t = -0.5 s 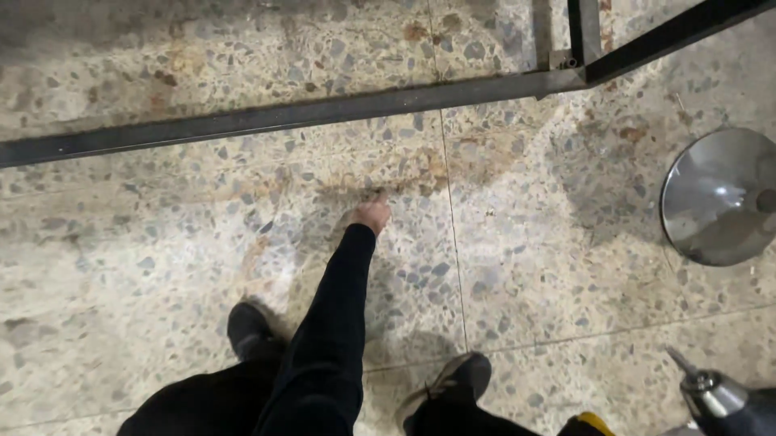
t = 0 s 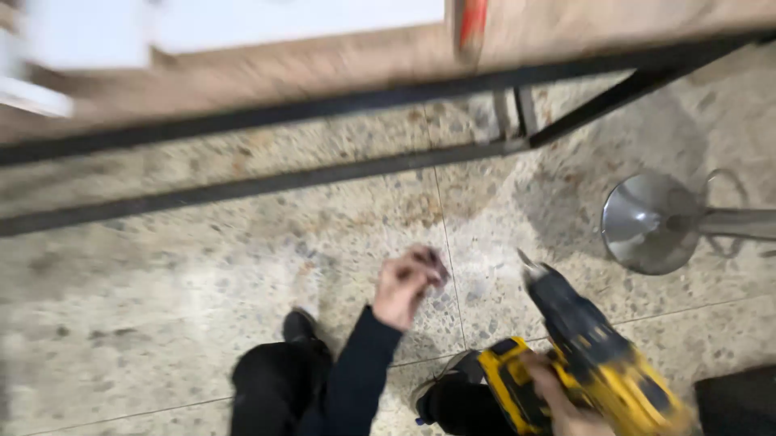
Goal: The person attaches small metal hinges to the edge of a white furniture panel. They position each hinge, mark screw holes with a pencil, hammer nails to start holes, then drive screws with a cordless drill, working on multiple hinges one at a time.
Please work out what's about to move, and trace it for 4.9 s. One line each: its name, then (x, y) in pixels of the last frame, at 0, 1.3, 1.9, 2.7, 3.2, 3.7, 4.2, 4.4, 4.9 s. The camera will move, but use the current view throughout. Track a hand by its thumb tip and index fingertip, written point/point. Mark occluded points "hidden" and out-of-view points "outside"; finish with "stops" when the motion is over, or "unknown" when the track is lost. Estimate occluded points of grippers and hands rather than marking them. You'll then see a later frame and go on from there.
yellow and black cordless drill: (600, 369) outside hidden hidden hidden hidden hidden hidden hidden
right hand: (526, 364)/(530, 353) outside unknown

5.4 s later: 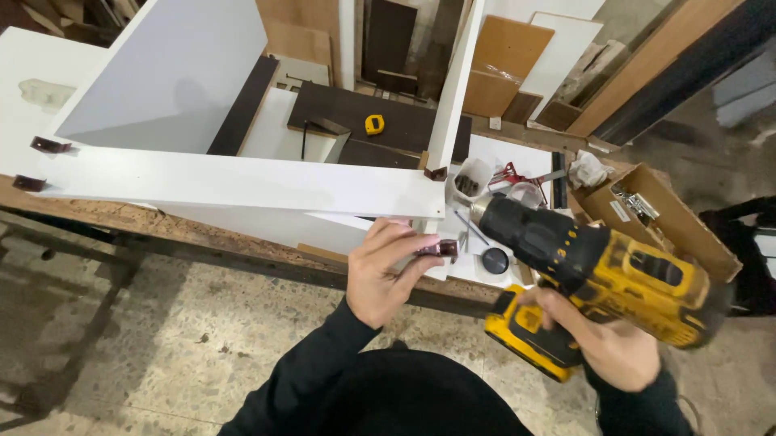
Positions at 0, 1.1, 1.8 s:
yellow and black cordless drill: (606, 274) (607, 291) (536, 168)
small dark brown metal hinge: (441, 248) (455, 233) (437, 198)
left hand: (440, 264)/(436, 237) (450, 251)/(444, 226) (439, 212)/(441, 187)
right hand: (550, 296)/(545, 290) (592, 344)/(554, 304) (520, 220)/(522, 174)

